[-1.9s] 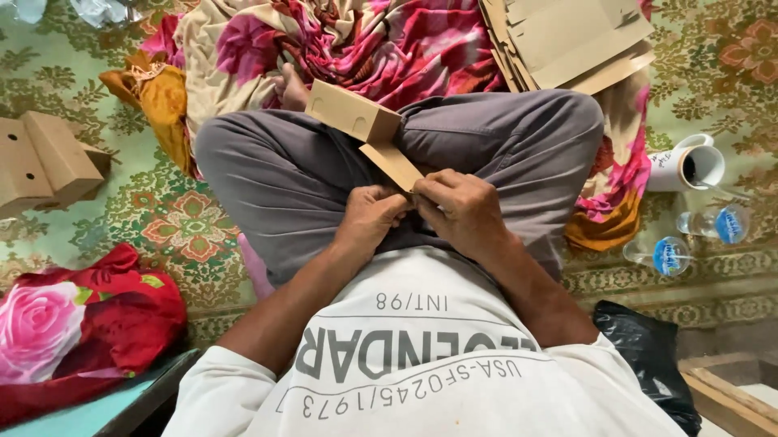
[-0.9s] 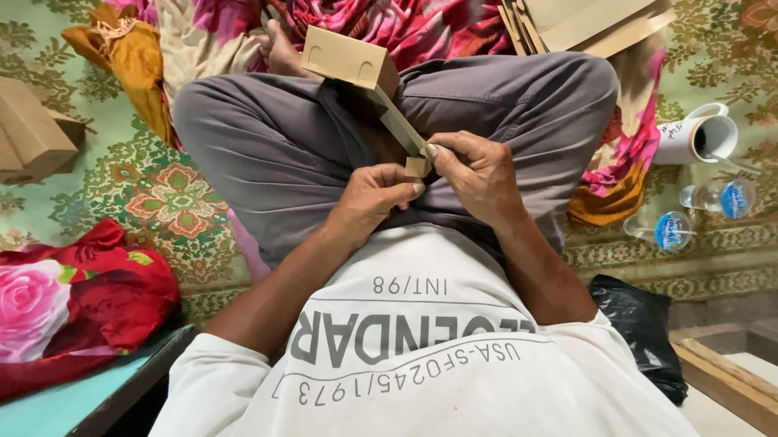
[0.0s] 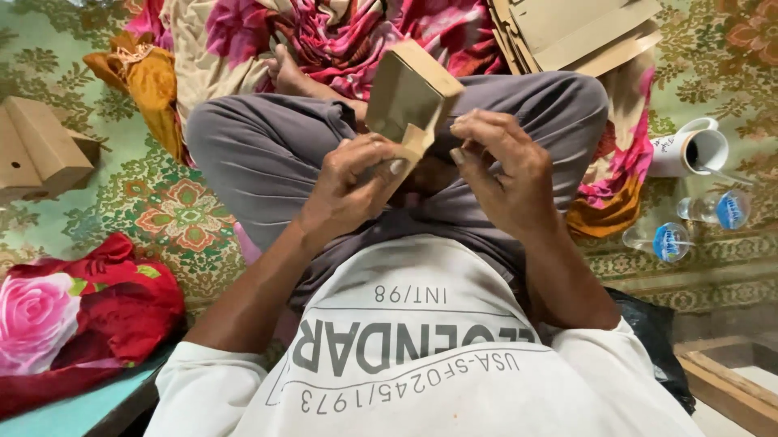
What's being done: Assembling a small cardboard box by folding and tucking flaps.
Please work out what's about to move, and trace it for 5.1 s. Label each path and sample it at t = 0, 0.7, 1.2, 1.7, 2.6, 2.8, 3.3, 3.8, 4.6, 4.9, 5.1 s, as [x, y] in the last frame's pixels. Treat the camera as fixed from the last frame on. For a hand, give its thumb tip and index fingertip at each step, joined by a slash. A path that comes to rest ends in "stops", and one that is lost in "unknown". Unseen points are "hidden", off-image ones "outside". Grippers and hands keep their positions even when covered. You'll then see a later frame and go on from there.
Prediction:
small brown partly folded cardboard box: [410, 107] [434, 151] [436, 150] [437, 150] [434, 161] [434, 159] [434, 158] [434, 158] [424, 151] stops
left hand: [402, 161]/[415, 160] [396, 173]/[408, 166] [400, 172]/[416, 152] [403, 171]/[418, 154] [411, 199]/[422, 189] [412, 202]/[422, 190] [409, 202]/[419, 186] [408, 192]/[417, 180] [399, 186]/[403, 162] [394, 182]/[399, 163] [399, 185]/[404, 167]
right hand: [456, 145]/[453, 127] [442, 173]/[441, 167] [445, 179]/[442, 180] [440, 186]/[437, 185] [428, 209]/[424, 197] [430, 209]/[427, 201] [426, 216]/[422, 206] [422, 207]/[417, 202] [430, 188]/[438, 170] [433, 186]/[434, 190] [425, 193]/[429, 186]

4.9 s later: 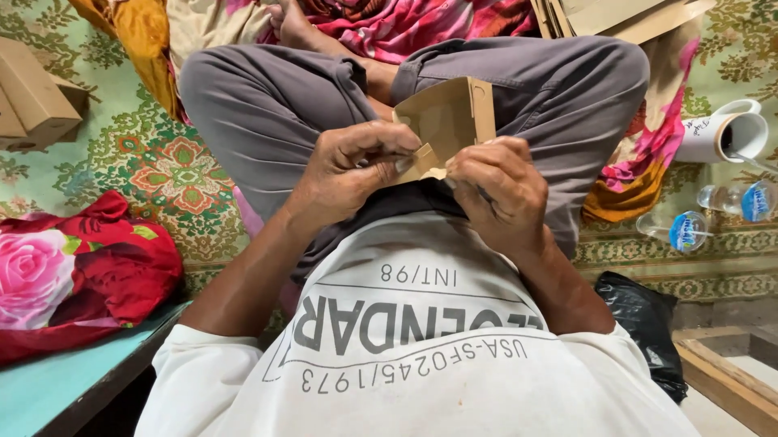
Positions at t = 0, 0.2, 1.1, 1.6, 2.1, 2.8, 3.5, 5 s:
small brown partly folded cardboard box: [444, 127] [443, 132] [442, 135] [444, 137] [447, 137] [438, 148] [453, 108] [472, 100]
left hand: [408, 161]/[415, 140] [414, 165]/[420, 146] [414, 162]/[422, 147] [424, 178]/[432, 164] [426, 175]/[433, 161] [406, 157]/[411, 144] [402, 195]/[406, 189] [442, 183]/[454, 182]
right hand: [451, 169]/[451, 173] [442, 176]/[447, 169] [448, 175]/[448, 181] [448, 180]/[445, 182] [446, 188]/[437, 179] [441, 214]/[442, 188] [472, 131]/[461, 133] [482, 167]/[487, 181]

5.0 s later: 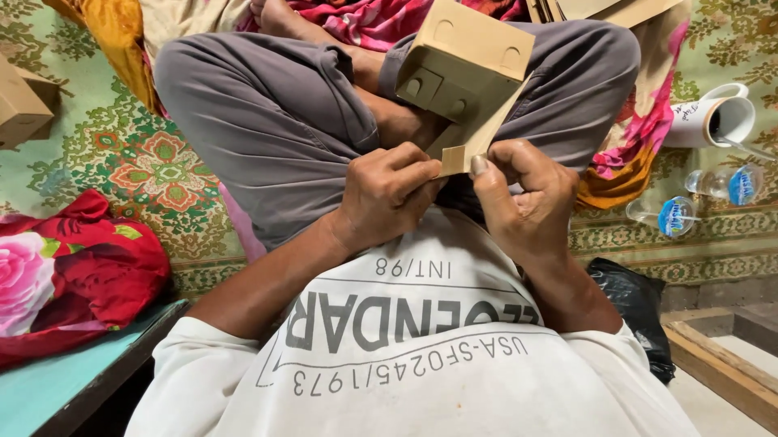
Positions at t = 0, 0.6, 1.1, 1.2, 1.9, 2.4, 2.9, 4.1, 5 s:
small brown partly folded cardboard box: [464, 87] [467, 86] [455, 71] [449, 72] [439, 68] [440, 71] [436, 71] [427, 74] [412, 59]
left hand: [435, 175]/[446, 173] [435, 177]/[442, 173] [421, 158]/[429, 156] [411, 136]/[423, 141] [432, 146]/[442, 151] [432, 145]/[434, 160] [437, 143]/[440, 154] [434, 150]/[435, 161] [427, 145]/[430, 155]
right hand: [475, 158]/[481, 173] [480, 164]/[484, 179] [460, 135]/[460, 147] [457, 122]/[453, 130] [467, 139]/[465, 144] [469, 138]/[461, 145] [463, 136]/[458, 145] [456, 136]/[452, 142] [448, 141]/[441, 145]

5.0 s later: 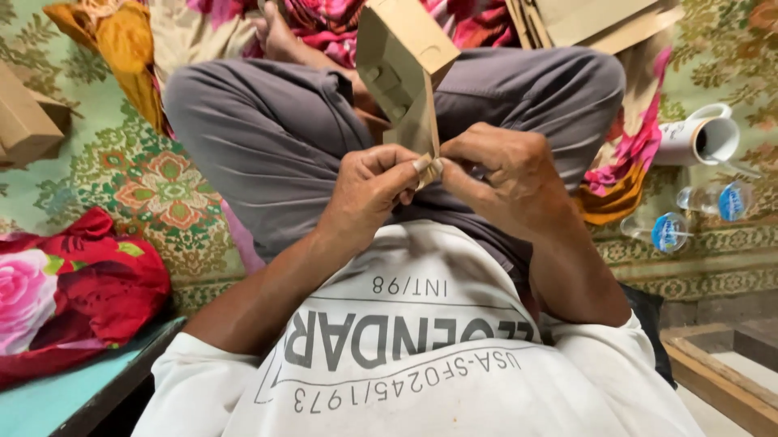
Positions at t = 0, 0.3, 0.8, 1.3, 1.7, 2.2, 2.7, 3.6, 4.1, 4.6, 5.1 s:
small brown partly folded cardboard box: [406, 85] [396, 81] [418, 82] [427, 91] [425, 91] [421, 91] [420, 102] [416, 105] [415, 102] [405, 102] [406, 101]
left hand: [422, 164]/[425, 173] [423, 164]/[429, 168] [425, 163]/[429, 167] [432, 177]/[434, 187] [425, 169]/[426, 181] [426, 185]/[421, 184] [411, 169]/[409, 165] [402, 163]/[400, 162] [411, 165]/[407, 153] [414, 165]/[412, 151] [417, 167]/[415, 151]
right hand: [441, 160]/[434, 164] [442, 160]/[435, 161] [453, 156]/[429, 137] [457, 168]/[454, 163] [467, 161]/[447, 163] [456, 156]/[438, 155] [449, 151]/[435, 152] [441, 145]/[436, 156] [436, 146]/[428, 153] [437, 145]/[431, 150] [441, 142]/[433, 149]

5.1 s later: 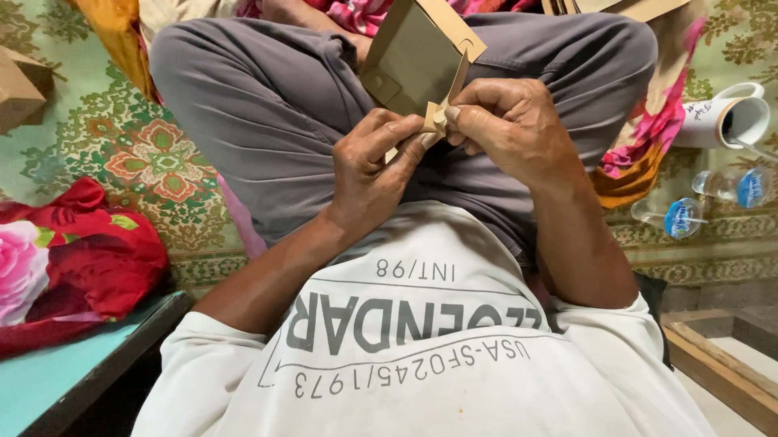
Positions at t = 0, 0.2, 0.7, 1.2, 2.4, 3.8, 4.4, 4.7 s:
small brown partly folded cardboard box: [422, 67] [424, 66] [424, 66] [427, 66] [425, 72] [427, 95] stops
left hand: [430, 141]/[429, 123] [429, 141]/[428, 123] [430, 141]/[428, 119] [433, 139]/[431, 119] [434, 135]/[434, 125] [414, 154]/[419, 142] [423, 151]/[431, 141] [433, 154]/[439, 142]
right hand: [457, 114]/[448, 122] [458, 113]/[449, 122] [462, 112]/[451, 123] [466, 113]/[455, 124] [467, 114]/[469, 87] [453, 150]/[455, 149] [460, 151]/[457, 146] [465, 151]/[459, 141]

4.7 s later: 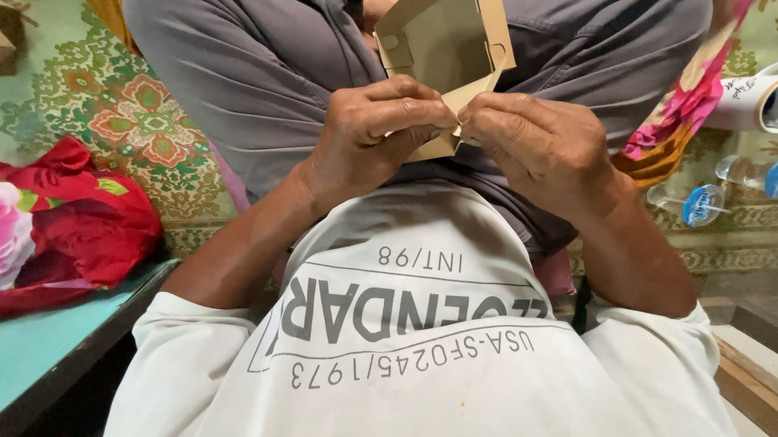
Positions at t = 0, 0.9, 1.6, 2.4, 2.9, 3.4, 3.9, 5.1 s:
small brown partly folded cardboard box: [446, 69] [448, 71] [448, 75] [449, 76] [449, 76] [449, 77] [451, 80] [459, 84]
left hand: [444, 132]/[451, 119] [441, 132]/[455, 122] [428, 141]/[446, 130] [432, 142]/[442, 126] [433, 134]/[444, 124] [428, 137]/[449, 123] [426, 141]/[451, 130] [451, 139]/[462, 137]
right hand: [478, 130]/[473, 119] [477, 131]/[471, 123] [464, 137]/[461, 128] [474, 134]/[468, 127] [474, 137]/[472, 126] [473, 136]/[475, 130] [471, 140]/[475, 132] [476, 148]/[469, 149]

